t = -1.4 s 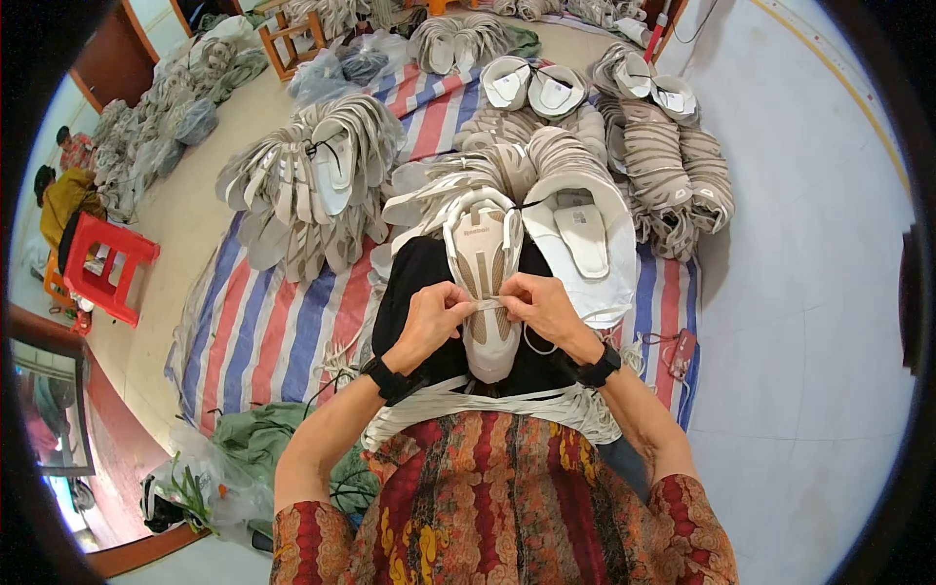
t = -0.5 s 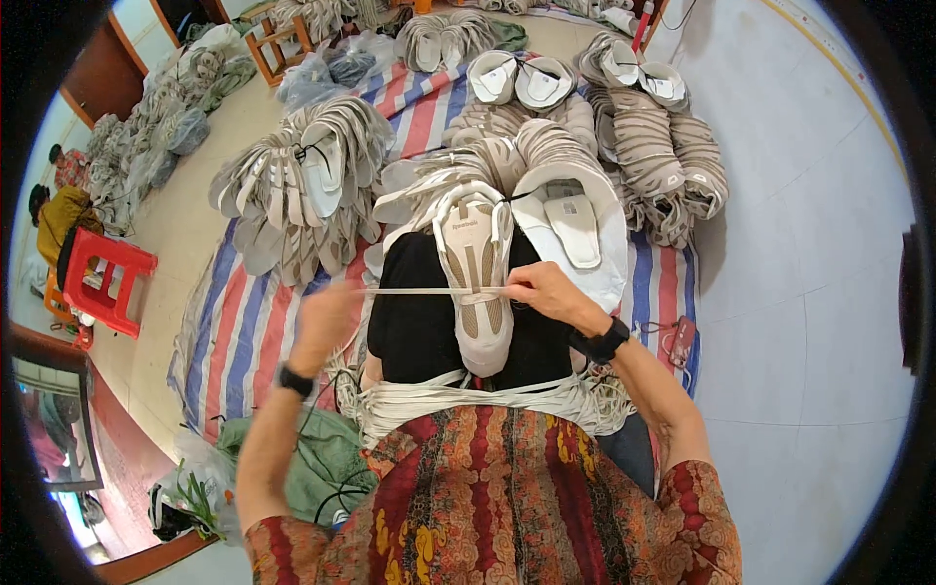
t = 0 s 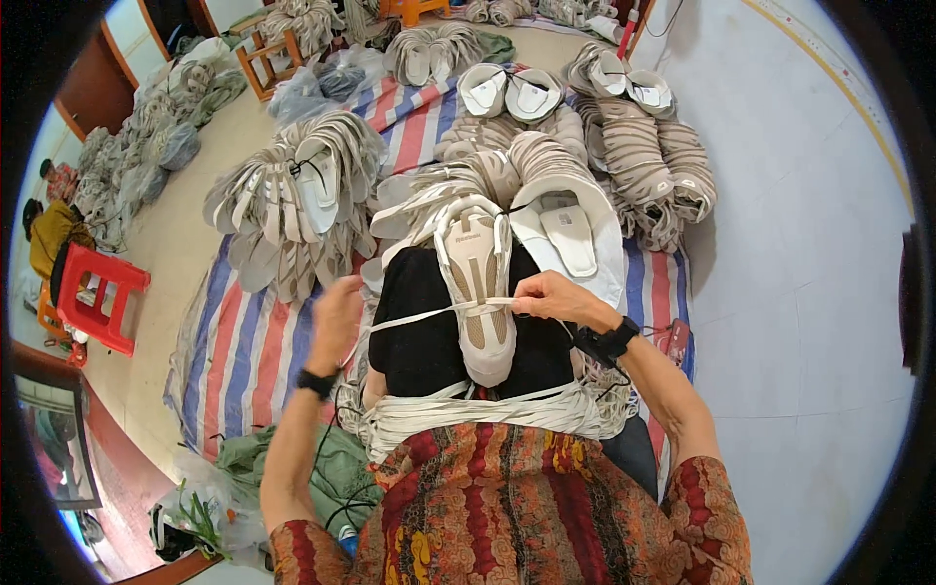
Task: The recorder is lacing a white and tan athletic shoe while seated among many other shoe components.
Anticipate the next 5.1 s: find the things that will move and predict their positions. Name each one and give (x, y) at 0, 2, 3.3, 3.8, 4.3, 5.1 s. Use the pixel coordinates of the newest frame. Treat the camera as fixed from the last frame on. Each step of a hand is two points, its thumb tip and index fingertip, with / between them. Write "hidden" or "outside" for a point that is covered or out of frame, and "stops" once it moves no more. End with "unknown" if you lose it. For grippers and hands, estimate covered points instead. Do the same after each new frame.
flat off-white shoelace: (472, 304) (515, 332) (477, 304) (491, 308) stops
left hand: (360, 294)/(358, 282) (82, 457)/(88, 454) (490, 274)/(485, 282) (489, 300)/(482, 297) (489, 279)/(486, 285) (483, 300)/(484, 293)
right hand: (515, 306)/(522, 314) (852, 383)/(844, 378) (494, 304)/(494, 308) (498, 312)/(500, 322) (498, 310)/(497, 294) (495, 302)/(496, 287)

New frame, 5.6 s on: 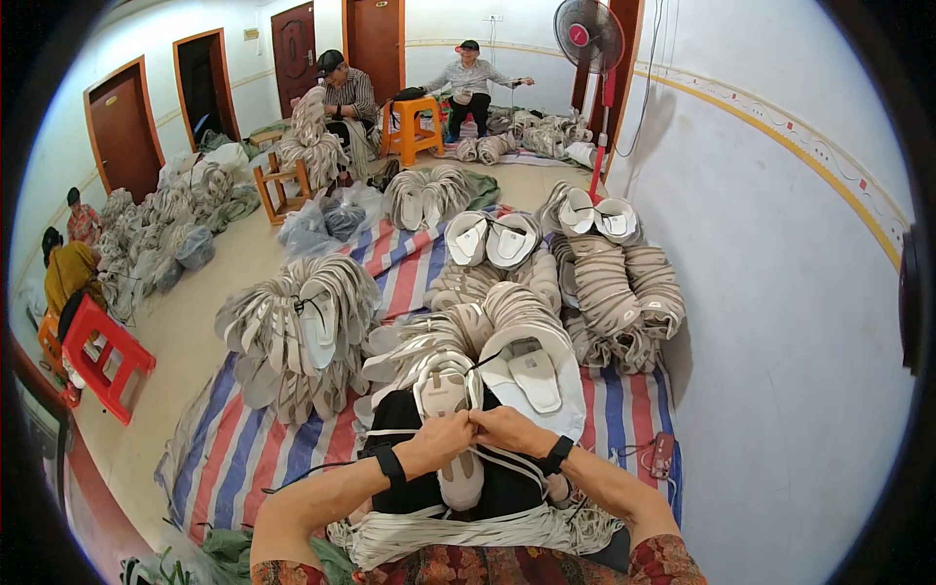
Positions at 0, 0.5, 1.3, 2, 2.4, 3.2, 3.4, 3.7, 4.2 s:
white and tan shoe upper: (452, 431) (456, 426) (470, 425) (471, 426) (468, 427) (467, 425) (464, 429) stops
flat off-white shoelace: (468, 445) (456, 444) (463, 442) (464, 441) (453, 446) (451, 447) (449, 450) (446, 451) (439, 456)
left hand: (465, 438)/(467, 429) (440, 380)/(440, 376) (443, 452)/(447, 458) (442, 449)/(444, 454) (446, 450)/(447, 457) (452, 446)/(453, 454) (442, 444)/(439, 450) (445, 453)/(440, 445) (442, 451)/(441, 427)
right hand: (471, 440)/(472, 421) (477, 437)/(479, 421) (487, 405)/(490, 410) (492, 408)/(497, 411) (467, 432)/(457, 420) (457, 444)/(448, 442) (457, 447)/(442, 445) (453, 444)/(450, 439) (447, 444)/(447, 440)

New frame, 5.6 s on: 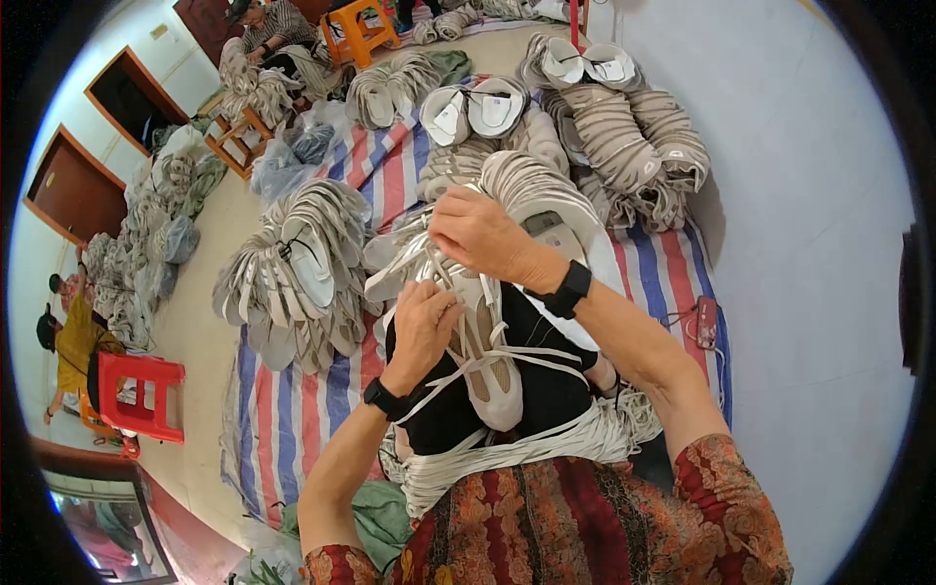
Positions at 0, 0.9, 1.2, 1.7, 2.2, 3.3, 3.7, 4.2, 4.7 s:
flat off-white shoelace: (487, 351) (490, 350) (481, 357) (478, 358) (470, 362) (463, 363) (467, 365) (470, 368) (466, 382)
left hand: (459, 309)/(451, 302) (438, 264)/(446, 273) (398, 235)/(414, 240) (392, 232)/(409, 228) (386, 246)/(403, 239) (377, 259)/(384, 244) (369, 262)/(362, 240) (370, 273)/(356, 251) (510, 408)/(521, 388)
right hand: (435, 238)/(440, 233) (515, 207)/(513, 202) (455, 216)/(442, 218) (415, 237)/(412, 242) (403, 251)/(407, 257) (387, 262)/(397, 284) (395, 280)/(399, 302) (441, 309)/(445, 331) (445, 195)/(442, 186)

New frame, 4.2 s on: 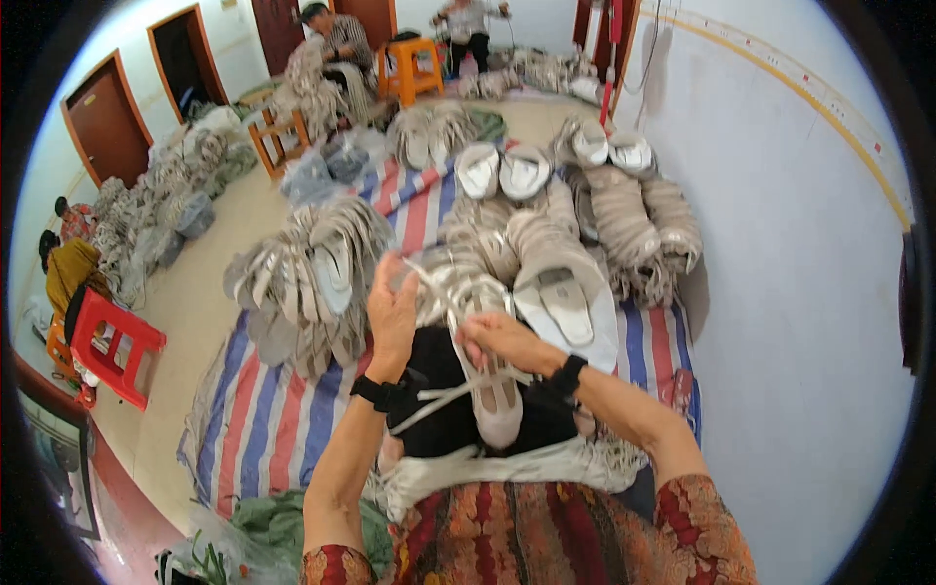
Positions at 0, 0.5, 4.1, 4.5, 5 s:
flat off-white shoelace: (486, 379) (494, 377) (500, 359) (484, 368) (489, 367)
left hand: (419, 278)/(410, 257) (509, 426)/(522, 409) (408, 296)/(415, 322) (307, 357)/(318, 367) (447, 351)/(442, 347)
right hand: (470, 323)/(468, 345) (514, 223)/(511, 217) unknown

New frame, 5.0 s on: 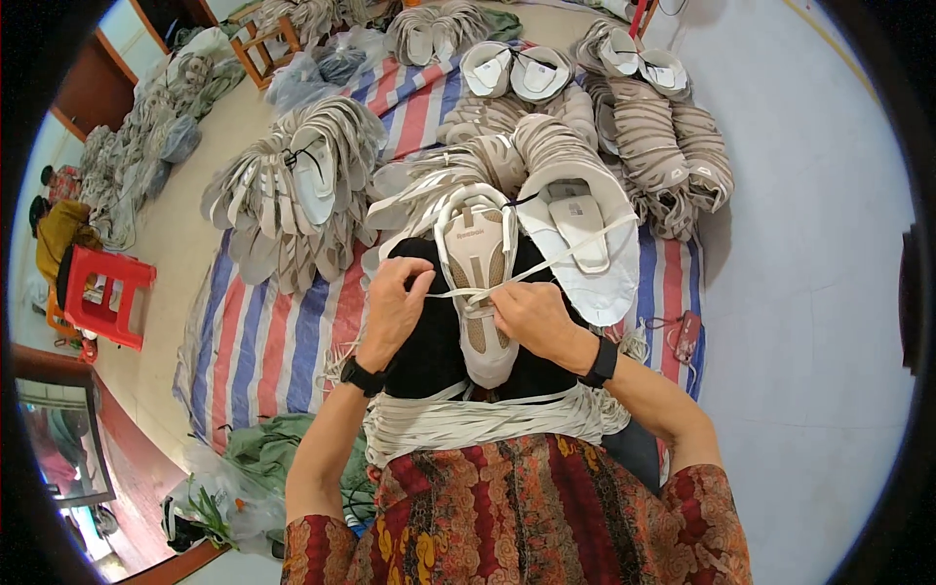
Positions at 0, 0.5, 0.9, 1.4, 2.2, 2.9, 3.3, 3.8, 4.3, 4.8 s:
flat off-white shoelace: (478, 294) (484, 292) (484, 295) (485, 297) (479, 296) (487, 293) (487, 307) (499, 319) (485, 300) (489, 304)
left hand: (429, 274)/(425, 269) (457, 285)/(443, 294) (466, 288)/(451, 294) (472, 289)/(458, 294) (461, 291)/(450, 302) (423, 300)/(414, 308) (194, 384)/(195, 390) (125, 439)/(124, 434) (166, 334)/(165, 318) (475, 260)/(478, 259)
right hand: (500, 311)/(506, 304) (514, 305)/(513, 295) (513, 297)/(512, 286) (510, 297)/(508, 286) (493, 296)/(496, 286) (549, 275)/(560, 276) (799, 254)/(801, 258) (882, 316)/(883, 317) (685, 303)/(673, 290) (506, 290)/(502, 294)

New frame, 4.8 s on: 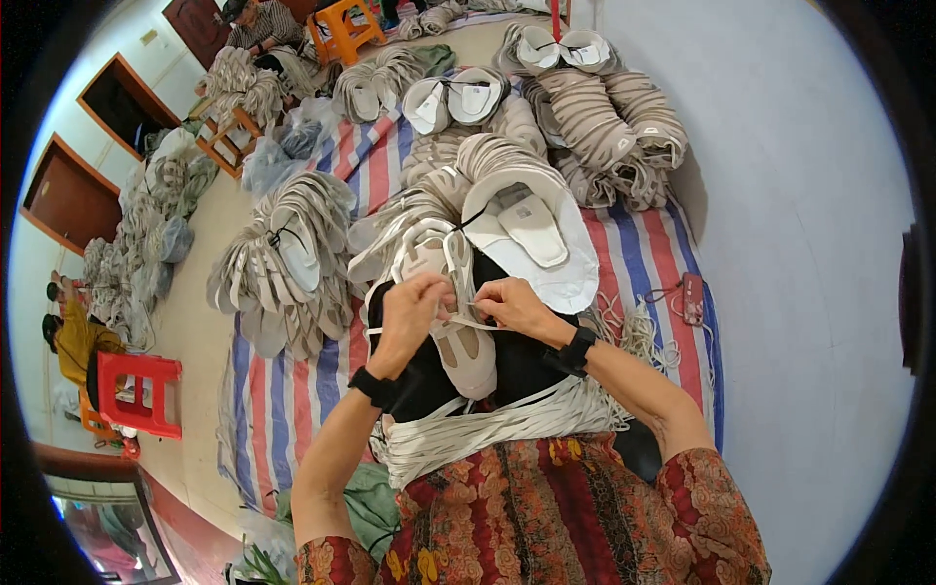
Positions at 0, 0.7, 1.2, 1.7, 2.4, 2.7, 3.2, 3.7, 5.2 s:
flat off-white shoelace: (459, 320) (452, 321) (440, 332) (440, 329) (444, 331) (444, 327) (454, 310) (454, 307) (464, 313)
left hand: (440, 284)/(445, 283) (415, 291)/(420, 285) (438, 326)/(441, 330) (443, 320)/(439, 321) (449, 330)/(437, 312) (445, 329)/(434, 312) (448, 359)/(437, 330) (442, 344)/(436, 339) (462, 292)/(462, 287)
right hand: (481, 304)/(479, 308) (478, 297)/(479, 293) (457, 316)/(447, 306) (460, 328)/(444, 314) (455, 319)/(452, 313) (461, 293)/(456, 289) (496, 263)/(477, 245) (533, 175)/(536, 174) (491, 293)/(474, 270)

